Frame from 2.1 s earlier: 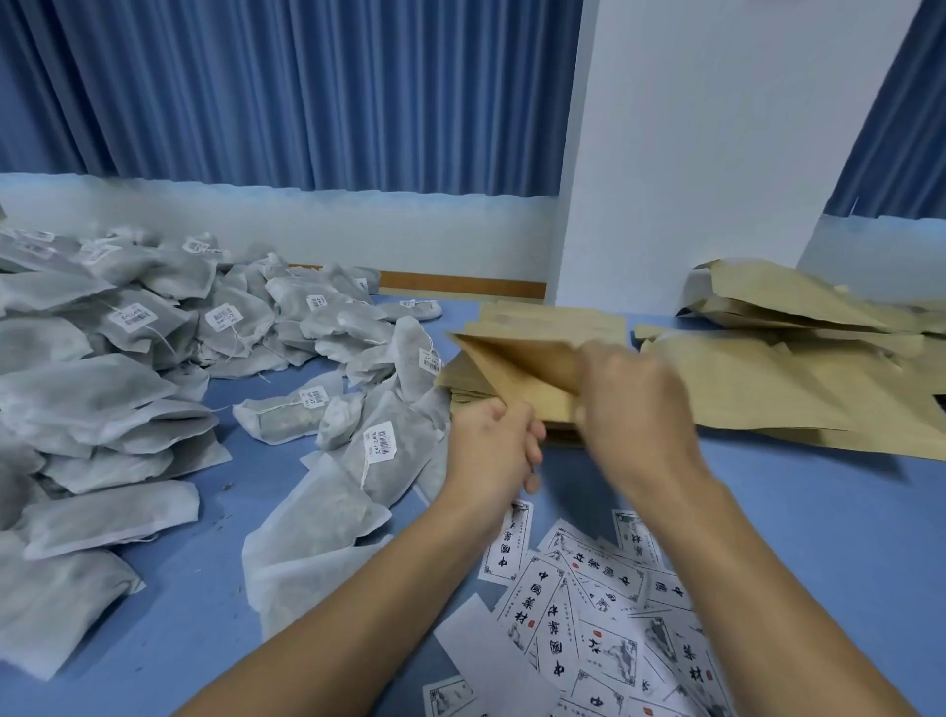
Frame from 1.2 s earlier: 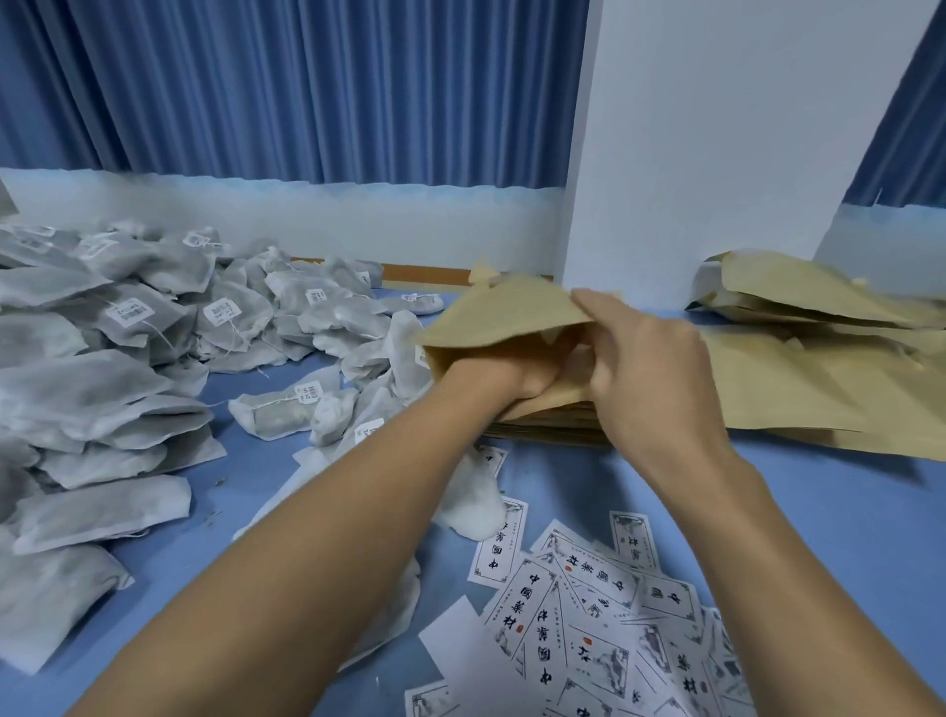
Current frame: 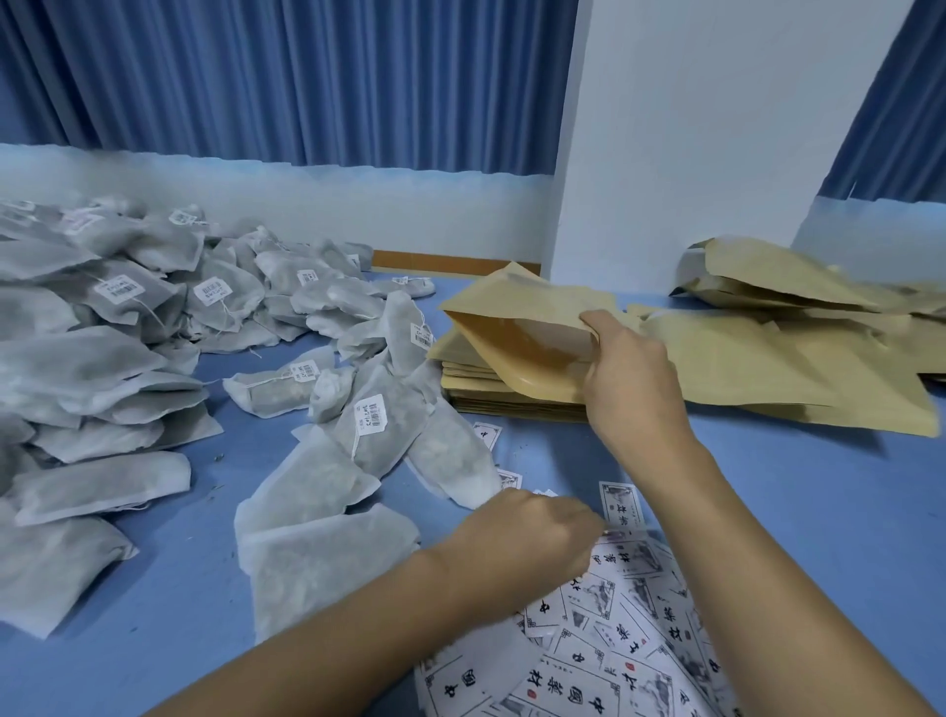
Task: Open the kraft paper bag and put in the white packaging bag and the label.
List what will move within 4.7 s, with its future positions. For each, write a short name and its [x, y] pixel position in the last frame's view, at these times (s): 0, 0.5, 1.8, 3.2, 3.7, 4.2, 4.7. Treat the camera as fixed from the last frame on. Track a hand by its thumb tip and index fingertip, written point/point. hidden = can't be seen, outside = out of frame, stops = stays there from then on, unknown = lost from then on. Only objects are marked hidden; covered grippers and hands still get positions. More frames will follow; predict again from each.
kraft paper bag: [525, 328] [533, 323] [499, 325] [528, 324] [515, 330] [530, 329] [535, 325]
white sachet with tag: [375, 418] [375, 418] [531, 344] hidden hidden hidden hidden
white sachet: [451, 455] [451, 455] [451, 455] [494, 368] [525, 351] [546, 340] [550, 339]
white sachet with tag: [406, 333] [406, 333] [406, 333] [406, 333] [406, 333] [407, 327] [448, 287]
left hand: [578, 520]/[581, 524] [524, 362]/[535, 352] [507, 388]/[506, 343] [477, 423]/[505, 368] [568, 345]/[566, 334] [415, 346]/[388, 340] [442, 309]/[445, 312]
right hand: [623, 374]/[587, 336] [624, 355]/[588, 316] [587, 367]/[564, 359] [608, 352]/[577, 316] [601, 335]/[566, 306] [609, 343]/[576, 316] [616, 340]/[584, 315]

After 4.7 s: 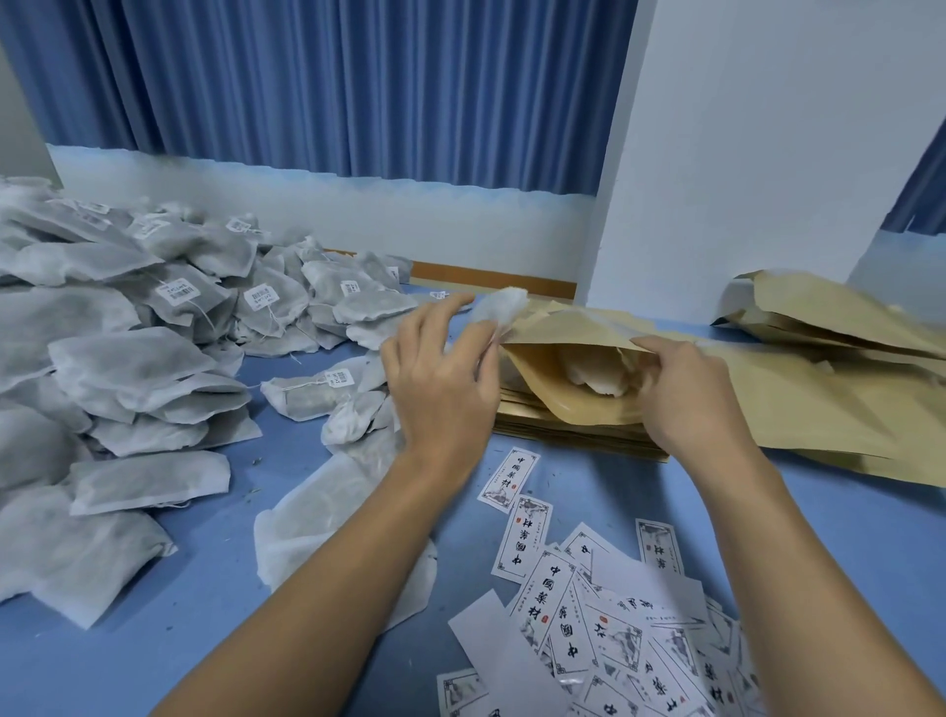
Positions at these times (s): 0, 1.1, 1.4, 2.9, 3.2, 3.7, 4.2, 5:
kraft paper bag: [576, 352] [585, 351] [578, 351] [582, 348] [592, 349] [582, 340] [580, 335] [575, 386]
white sachet with tag: [495, 310] [579, 370] [576, 367] hidden hidden hidden hidden hidden
white sachet: hidden [437, 418] [443, 391] [593, 372] [593, 375] hidden hidden hidden
white sachet: hidden hidden hidden [459, 387] [511, 330] [557, 339] [599, 347] hidden
left hand: [487, 331]/[490, 334] [557, 390]/[560, 387] [458, 429]/[453, 391] [463, 407]/[462, 393] [491, 366]/[491, 354] [596, 367]/[599, 342] [642, 403]/[638, 420] [514, 402]/[545, 419]
right hand: [662, 373]/[628, 344] [662, 381]/[632, 337] [665, 385]/[630, 333] [678, 378]/[648, 332] [680, 378]/[649, 333] [668, 359]/[621, 318] [678, 346]/[632, 302] [671, 413]/[655, 432]

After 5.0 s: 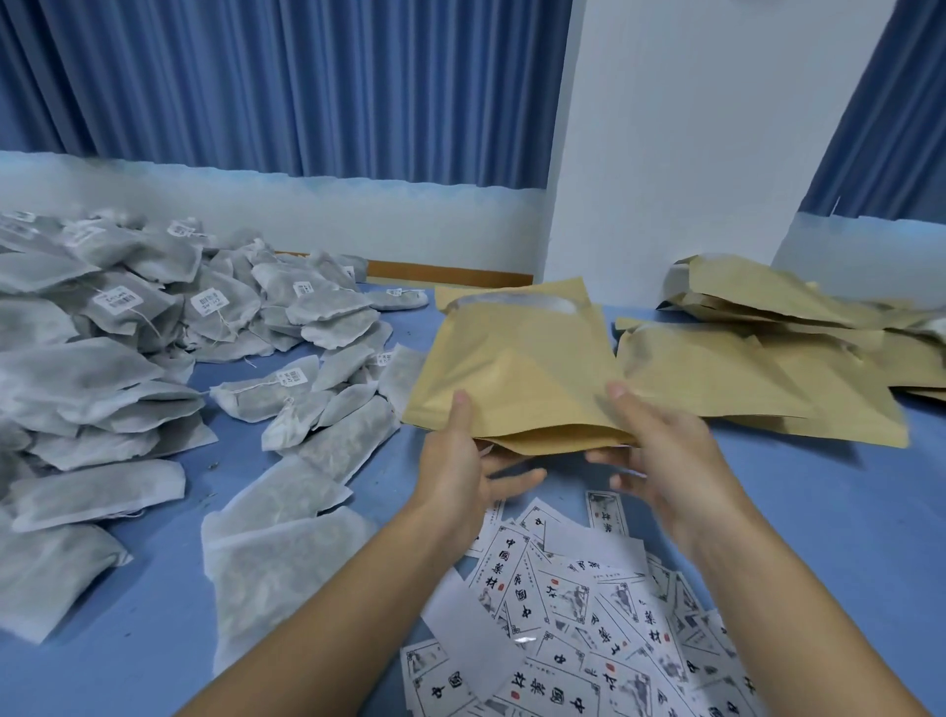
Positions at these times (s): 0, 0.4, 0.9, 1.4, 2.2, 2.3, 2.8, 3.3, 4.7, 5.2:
kraft paper bag: [520, 370] [514, 382] [504, 385] [529, 384] [572, 390] [575, 389] [567, 386] [599, 376] [804, 278] [804, 278]
kraft paper bag: hidden hidden hidden hidden hidden hidden [494, 344] [494, 344] [556, 344] [550, 336]
left hand: [464, 389]/[495, 403] [539, 425]/[542, 443] [557, 440]/[550, 451] [542, 434]/[530, 428] [531, 434]/[533, 446] [533, 435]/[534, 447] [463, 416]/[492, 445] [533, 408]/[543, 390] [532, 403]/[503, 399] [493, 366]/[500, 367]
right hand: [607, 388]/[596, 408] [591, 425]/[580, 440] [581, 442]/[574, 443] [572, 437]/[572, 447] [552, 442]/[553, 439] [554, 444]/[554, 440] [625, 409]/[597, 420] [643, 412]/[642, 381] [533, 423]/[548, 401] [540, 402]/[557, 396]

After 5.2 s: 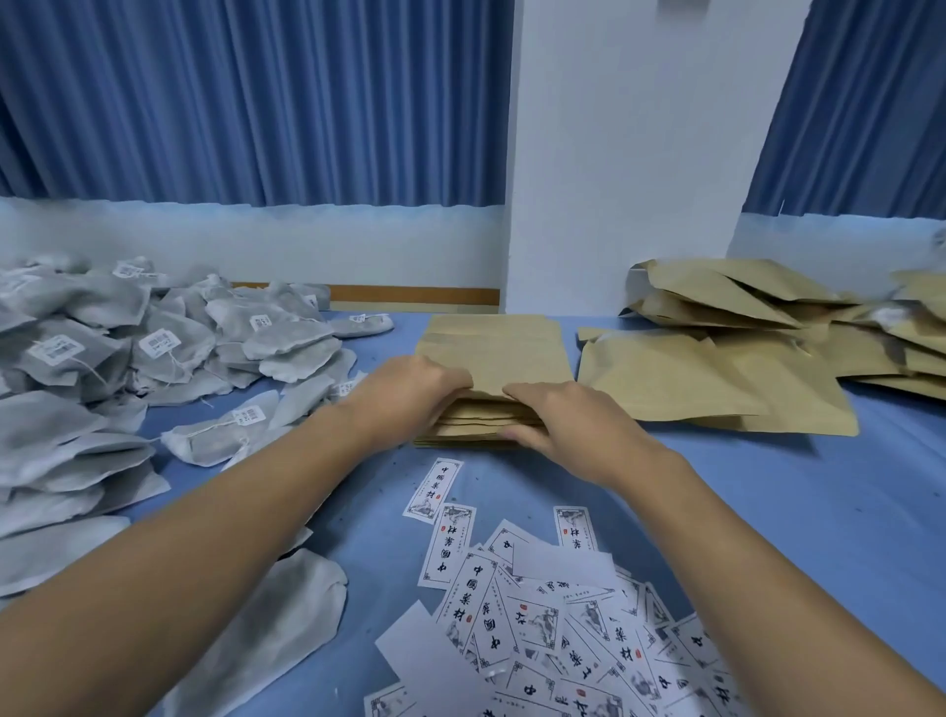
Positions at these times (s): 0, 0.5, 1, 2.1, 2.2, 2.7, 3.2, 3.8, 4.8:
kraft paper bag: [492, 359] [452, 385] [433, 391] [403, 339] [410, 351] [436, 342] [462, 368] [459, 367] [448, 369]
printed paper label: hidden hidden hidden hidden hidden [553, 563] [553, 563] [516, 472] [490, 397]
long white sachet: [312, 472] [312, 472] [312, 472] [312, 472] [312, 472] [312, 472] [312, 472] [312, 472] [352, 427]
left hand: [453, 388]/[461, 389] [454, 410]/[478, 434] [452, 427]/[485, 453] [473, 396]/[465, 426] [469, 400]/[462, 414] [510, 358]/[517, 353] [571, 586]/[568, 534] [506, 479]/[523, 469] [359, 472]/[352, 433]
right hand: [500, 422]/[517, 413] [463, 442]/[466, 450] [466, 449]/[470, 439] [532, 403]/[514, 402] [532, 399]/[512, 399] [535, 357]/[491, 287] [564, 365]/[521, 321] [569, 368]/[526, 321] [555, 387]/[514, 347]

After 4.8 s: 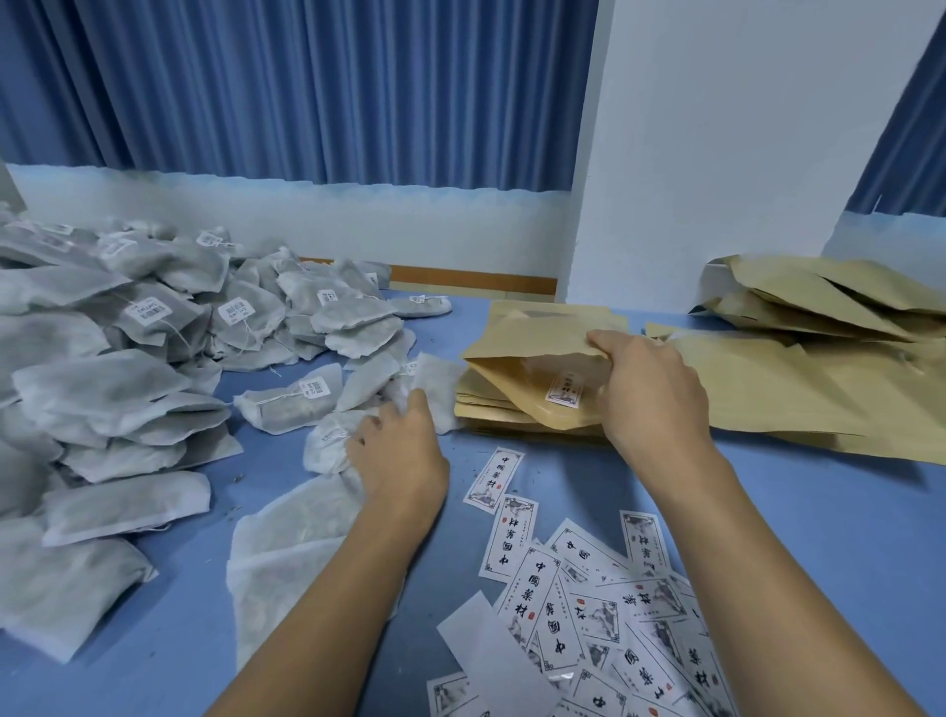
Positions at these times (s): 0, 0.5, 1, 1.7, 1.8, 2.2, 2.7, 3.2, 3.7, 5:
kraft paper bag: [544, 359] [550, 355] [549, 352] [545, 357] [543, 355] [550, 325] [553, 342] [540, 359] [544, 359] [524, 346]
long white sachet: [432, 404] [459, 382] [599, 421] hidden hidden hidden hidden hidden hidden hidden
white sachet with string: [389, 422] [400, 427] [519, 442] [533, 470] [534, 473] [591, 372] [610, 394] hidden hidden hidden
white sachet with tag: [334, 442] [334, 442] [334, 442] [334, 442] [334, 442] [334, 442] [334, 442] [334, 442] [463, 449] hidden
left hand: [419, 453]/[413, 414] [471, 399]/[438, 351] [557, 459]/[591, 399] [558, 422]/[562, 409] [559, 409]/[558, 405] [584, 361]/[587, 321] [587, 393]/[605, 389] [607, 388]/[604, 380] [452, 472]/[457, 416] [595, 393]/[591, 369]
right hand: [634, 386]/[590, 340] [636, 375]/[596, 325] [650, 367]/[597, 326] [642, 371]/[588, 326] [638, 382]/[584, 343] [636, 379]/[596, 372] [624, 369]/[597, 374] [636, 367]/[582, 317] [619, 370]/[584, 346] [608, 351]/[562, 309]

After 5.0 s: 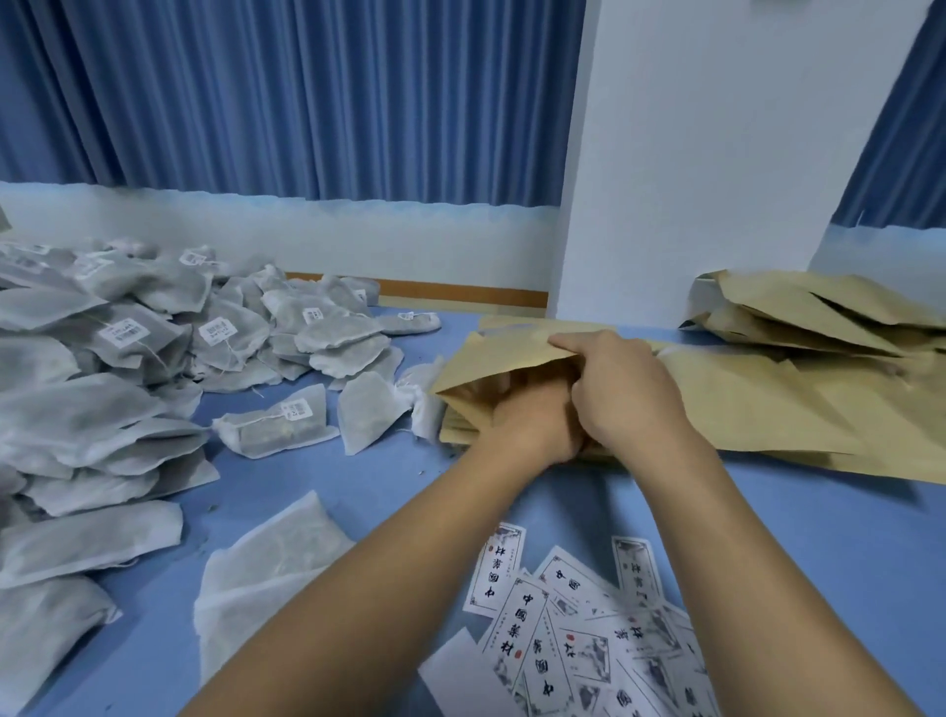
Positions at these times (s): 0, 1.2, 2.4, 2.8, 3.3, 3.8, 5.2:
kraft paper bag: [510, 367] [521, 360] [532, 364] [534, 362] [526, 358] [517, 390] [512, 432]
white sachet: [423, 399] [550, 397] [534, 386] hidden hidden hidden hidden
white sachet: [370, 409] [370, 409] [397, 378] [566, 411] [541, 421] [511, 432] hidden
left hand: [583, 414]/[579, 388] [519, 407]/[522, 403] [413, 404]/[404, 389] [543, 419]/[546, 413] [550, 374]/[553, 355] [473, 408]/[514, 428] [539, 447]/[555, 514]
right hand: [595, 372]/[549, 329] [605, 384]/[551, 341] [605, 385]/[563, 331] [621, 389]/[564, 339] [606, 381]/[559, 320] [601, 392]/[531, 345] [679, 445]/[648, 487]

